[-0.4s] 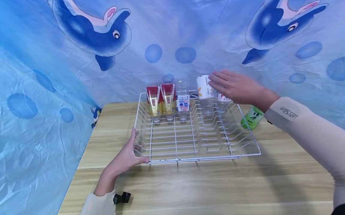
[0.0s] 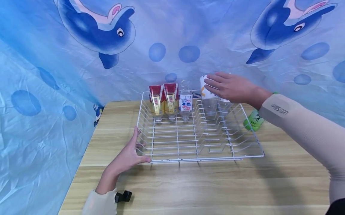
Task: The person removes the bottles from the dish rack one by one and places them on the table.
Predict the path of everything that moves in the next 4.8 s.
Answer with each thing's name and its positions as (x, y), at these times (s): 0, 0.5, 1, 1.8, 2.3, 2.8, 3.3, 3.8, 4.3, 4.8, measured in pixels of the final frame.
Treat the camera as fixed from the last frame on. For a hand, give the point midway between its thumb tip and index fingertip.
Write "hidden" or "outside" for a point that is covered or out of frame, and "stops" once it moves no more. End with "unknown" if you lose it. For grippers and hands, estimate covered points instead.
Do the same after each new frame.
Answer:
clear bottle with white and orange label: (208, 94) (208, 94) (208, 94) (208, 94) (207, 95) (208, 94) (211, 92) (213, 92) stops

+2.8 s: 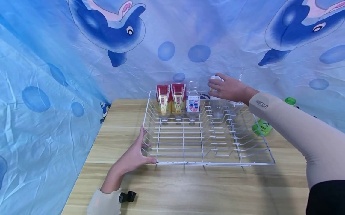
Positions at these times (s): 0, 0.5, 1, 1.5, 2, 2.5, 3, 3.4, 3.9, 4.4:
clear bottle with white and orange label: (217, 96) (221, 94) (223, 94) (225, 94) (226, 93) (225, 96) (225, 93) (227, 91) (226, 94) (225, 93)
left hand: (146, 142) (146, 143) (145, 143) (144, 144) (144, 145) (145, 144) (147, 145) (151, 142) (179, 119) (202, 102)
right hand: (216, 91) (220, 89) (222, 88) (224, 92) (224, 93) (222, 96) (221, 94) (221, 95) (221, 98) (219, 96)

